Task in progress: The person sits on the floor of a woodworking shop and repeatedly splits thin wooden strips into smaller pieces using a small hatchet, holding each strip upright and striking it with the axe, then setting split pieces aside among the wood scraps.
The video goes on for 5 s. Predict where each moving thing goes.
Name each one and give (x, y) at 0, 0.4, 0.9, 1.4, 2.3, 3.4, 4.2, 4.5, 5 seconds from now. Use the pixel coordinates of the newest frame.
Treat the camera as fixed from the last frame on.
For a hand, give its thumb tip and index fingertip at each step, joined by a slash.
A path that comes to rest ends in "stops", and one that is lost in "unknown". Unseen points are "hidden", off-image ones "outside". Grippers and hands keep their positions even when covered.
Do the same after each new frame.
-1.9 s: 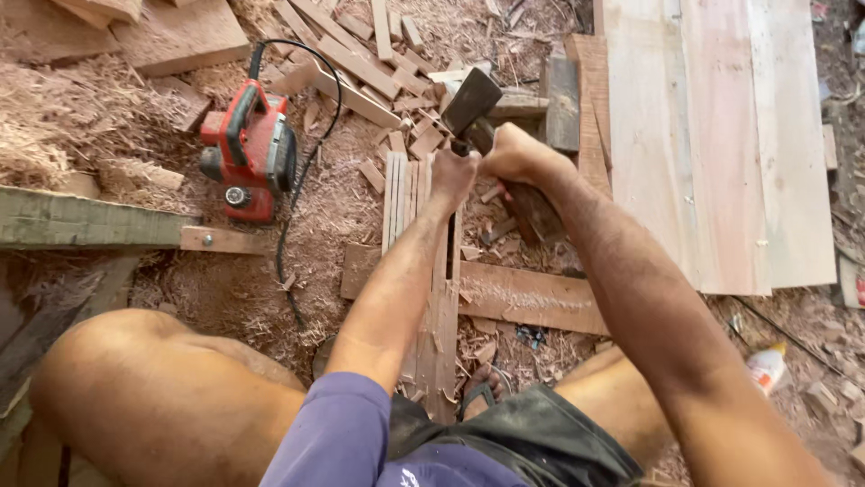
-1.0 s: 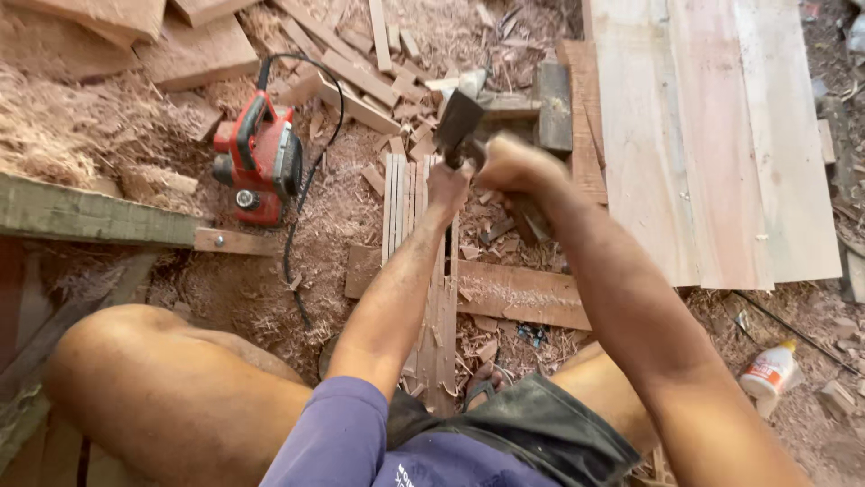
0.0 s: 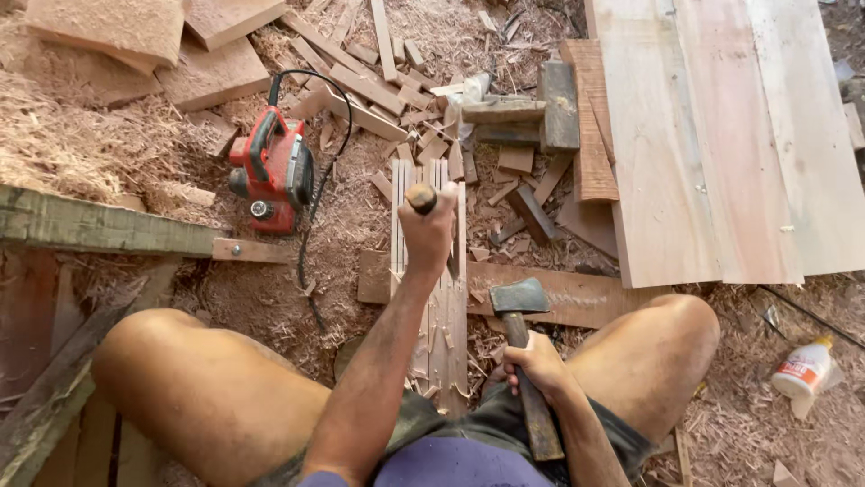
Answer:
small hatchet with wooden handle: (519, 344) (534, 335) (492, 274) (591, 275) (525, 367) (551, 295) (512, 128) (491, 74) (488, 106)
chisel with wooden handle: (424, 203) (433, 230) (454, 240) (474, 249) (460, 301) (459, 168) (462, 141) (456, 129) (457, 140)
left hand: (453, 189)/(453, 204) (457, 215)/(458, 236) (497, 243)/(494, 247) (500, 253)/(490, 262) (487, 289)/(473, 309) (481, 164)/(477, 182) (477, 139)/(480, 152) (471, 136)/(473, 146) (474, 145)/(475, 154)
right hand: (504, 352)/(510, 353) (513, 344)/(520, 338) (487, 297)/(499, 270) (525, 265)/(532, 260) (513, 383)/(516, 377) (535, 310)/(541, 304) (509, 160)/(507, 143) (481, 91)/(493, 79) (485, 125)/(493, 124)

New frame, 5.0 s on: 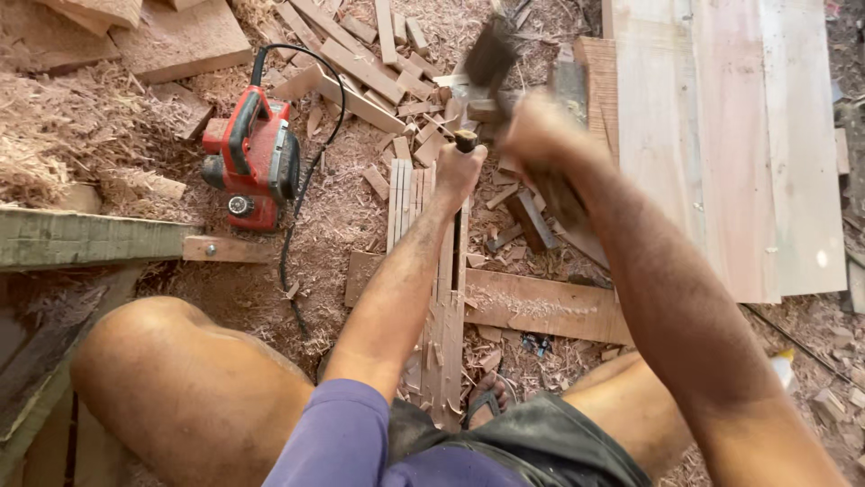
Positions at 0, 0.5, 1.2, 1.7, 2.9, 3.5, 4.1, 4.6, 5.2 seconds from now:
small hatchet with wooden handle: (511, 115) (554, 88) (499, 173) (522, 347) (621, 268) (509, 192) (514, 143) (493, 115) (514, 83)
chisel with wooden handle: (465, 142) (462, 157) (465, 170) (458, 174) (469, 179) (467, 156) (464, 134) (463, 126) (461, 126)
left hand: (483, 149)/(483, 159) (482, 160)/(481, 171) (487, 172)/(483, 192) (483, 177)/(481, 191) (498, 168)/(489, 186) (491, 158)/(497, 164) (484, 122)/(479, 116) (486, 124)/(485, 119) (487, 124)/(480, 136)
right hand: (506, 136)/(513, 135) (524, 122)/(537, 111) (504, 185)/(497, 176) (503, 347)/(508, 350) (589, 294)/(599, 282) (510, 228)/(512, 203) (522, 185)/(523, 170) (494, 149)/(500, 141) (498, 111)/(511, 97)

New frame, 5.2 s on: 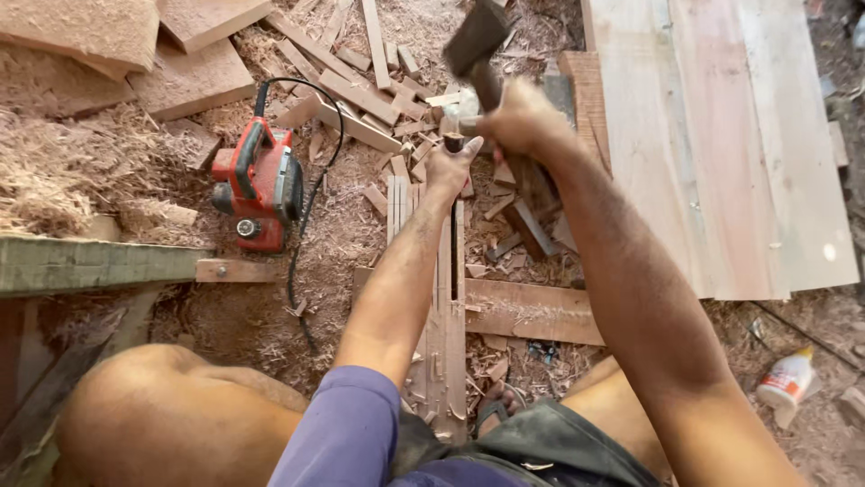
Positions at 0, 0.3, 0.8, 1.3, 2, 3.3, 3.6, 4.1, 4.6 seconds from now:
small hatchet with wooden handle: (493, 101) (472, 140) (476, 145) (471, 174) (525, 352) (517, 339) (606, 238) (526, 210) (486, 156)
chisel with wooden handle: (453, 143) (454, 147) (452, 154) (451, 182) (450, 197) (458, 198) (457, 177) (456, 170) (457, 156)
left hand: (477, 140)/(471, 152) (476, 138)/(470, 137) (467, 149)/(470, 150) (469, 165)/(470, 171) (470, 196)/(472, 209) (481, 181)/(477, 199) (478, 171)/(477, 186) (479, 158)/(479, 159) (482, 153)/(481, 152)
right hand: (479, 128)/(492, 115) (466, 165)/(467, 160) (476, 178)/(476, 174) (472, 199)/(476, 198) (509, 339)/(512, 340) (497, 322)/(499, 318) (569, 239)/(587, 224) (511, 226)/(519, 203) (478, 177)/(479, 168)

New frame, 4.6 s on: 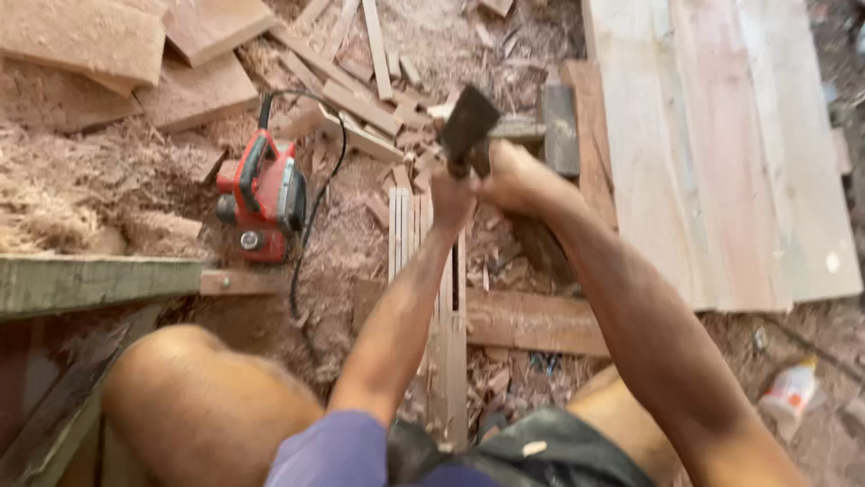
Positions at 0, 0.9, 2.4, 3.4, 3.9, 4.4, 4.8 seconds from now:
small hatchet with wooden handle: (487, 169) (502, 87) (475, 153) (467, 157) (477, 141) (498, 112) (524, 101)
chisel with wooden handle: (458, 168) (453, 139) (453, 162) (453, 168) (454, 171) (455, 177) (454, 182)
left hand: (482, 164)/(482, 163) (474, 135)/(473, 138) (466, 167)/(476, 167) (466, 179)/(465, 169) (471, 175)/(471, 184) (472, 180)/(470, 189) (473, 187)/(471, 194)
right hand: (479, 190)/(479, 181) (471, 101)/(488, 89) (470, 178)/(464, 167) (465, 168)/(475, 158) (461, 159)/(473, 153) (466, 123)/(475, 121) (502, 126)/(513, 115)

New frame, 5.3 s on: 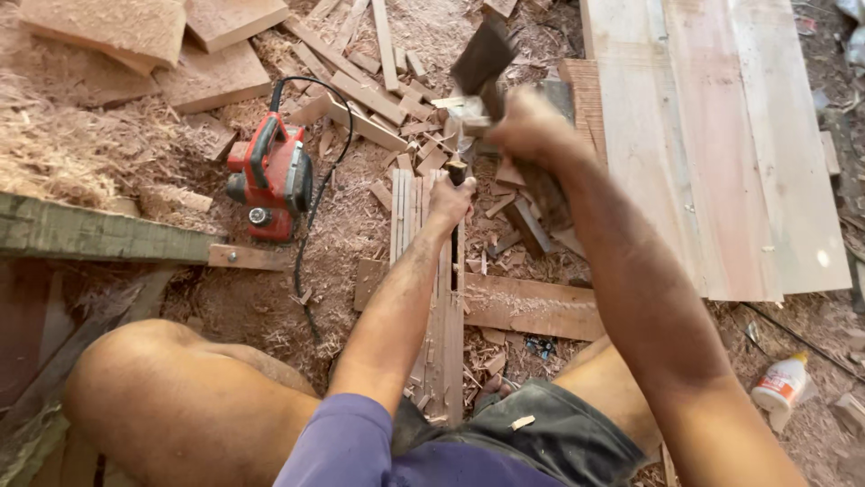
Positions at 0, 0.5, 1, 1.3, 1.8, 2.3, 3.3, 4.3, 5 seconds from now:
small hatchet with wooden handle: (500, 115) (492, 186) (496, 123) (507, 226) (545, 129) (518, 276) (497, 318) (533, 294) (564, 286)
chisel with wooden handle: (457, 173) (457, 185) (457, 179) (463, 233) (453, 178) (455, 224) (427, 241) (444, 244) (469, 268)
left hand: (473, 180)/(469, 182) (475, 184)/(474, 198) (474, 181)/(473, 193) (479, 227)/(479, 245) (472, 190)/(470, 198) (476, 225)/(472, 240) (449, 223)/(452, 239) (463, 236)/(466, 244) (497, 271)/(490, 274)
right hand: (493, 141)/(495, 120) (476, 206)/(477, 201) (473, 127)/(484, 115) (493, 247)/(493, 235) (517, 154)/(524, 141) (497, 285)/(501, 274) (476, 318)/(481, 324) (510, 301)/(521, 291) (534, 310)/(544, 278)

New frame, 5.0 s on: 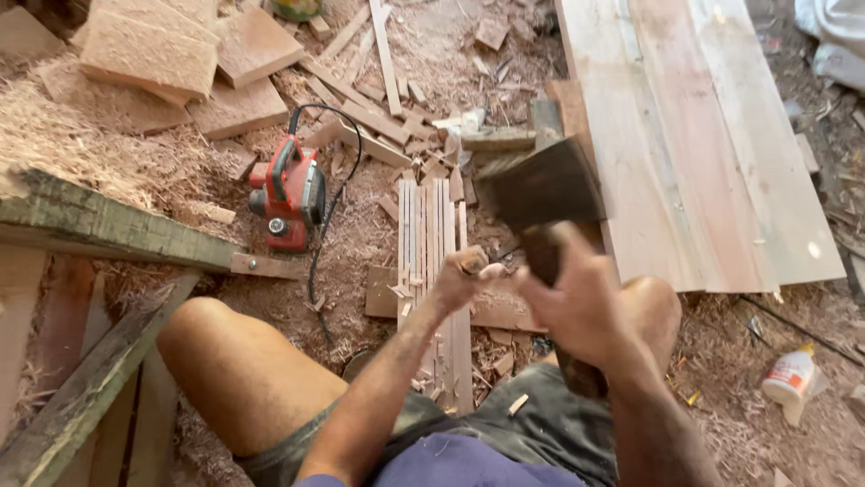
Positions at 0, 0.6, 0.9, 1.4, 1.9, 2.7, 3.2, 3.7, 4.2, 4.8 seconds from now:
small hatchet with wooden handle: (551, 257) (538, 329) (550, 344) (495, 312) (538, 360) (529, 358) (514, 342) (518, 335) (612, 123) (526, 80)
chisel with wooden handle: (470, 265) (466, 220) (467, 304) (475, 312) (483, 320) (409, 163) (436, 190) (459, 190) (463, 186) (457, 150)
left hand: (497, 267)/(490, 270) (484, 223)/(484, 237) (488, 302)/(473, 319) (488, 264)/(486, 267) (482, 298)/(481, 318) (447, 201)/(444, 220) (461, 173)/(462, 189) (481, 175)/(477, 191) (486, 173)/(482, 189) (476, 141)/(475, 150)
right hand: (526, 279)/(534, 253) (528, 351)/(528, 335) (534, 356)/(538, 351) (497, 319)/(507, 309) (522, 373)/(529, 382) (512, 366)/(519, 374) (498, 349)/(505, 357) (504, 332)/(512, 331) (548, 147)/(567, 130) (492, 114)/(507, 96)

